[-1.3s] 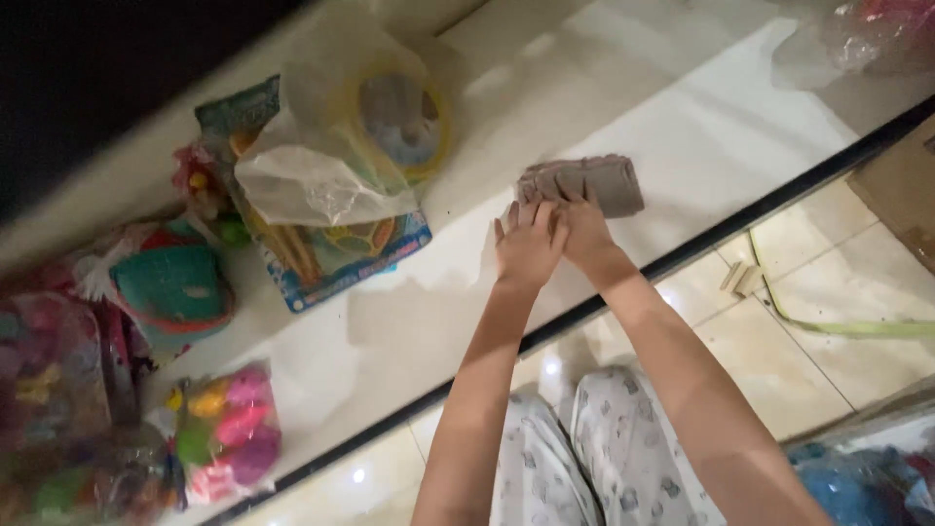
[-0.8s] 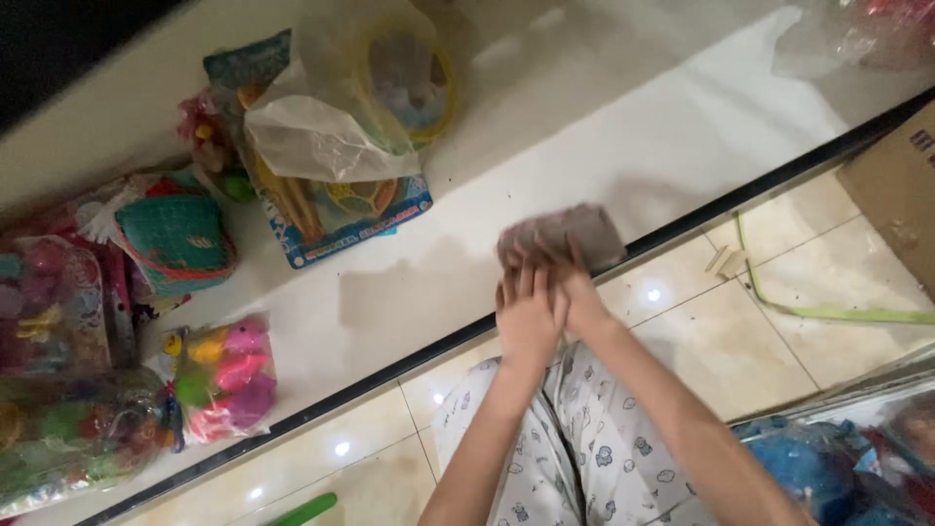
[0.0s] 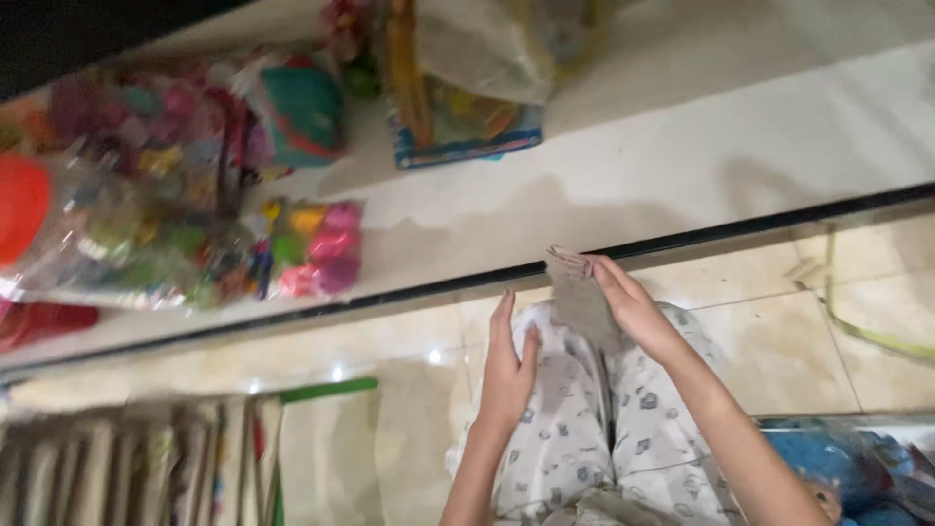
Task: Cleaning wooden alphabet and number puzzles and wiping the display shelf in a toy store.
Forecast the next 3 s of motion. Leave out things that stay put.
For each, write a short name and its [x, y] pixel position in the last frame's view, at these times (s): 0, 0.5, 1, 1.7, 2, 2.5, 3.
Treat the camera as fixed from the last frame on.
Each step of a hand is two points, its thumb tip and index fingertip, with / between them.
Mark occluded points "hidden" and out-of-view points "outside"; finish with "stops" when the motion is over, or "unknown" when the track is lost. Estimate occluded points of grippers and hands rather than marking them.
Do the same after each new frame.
gray cleaning cloth: [581, 297] [430, 397] outside outside outside outside outside
wooden alphabet puzzle board: hidden outside outside outside outside outside [230, 403]
left hand: [534, 331]/[509, 293] [391, 410]/[396, 415] outside outside outside outside outside
right hand: [597, 272]/[581, 261] [453, 337]/[421, 344] [225, 474]/[206, 458] outside outside outside [385, 495]/[373, 433]

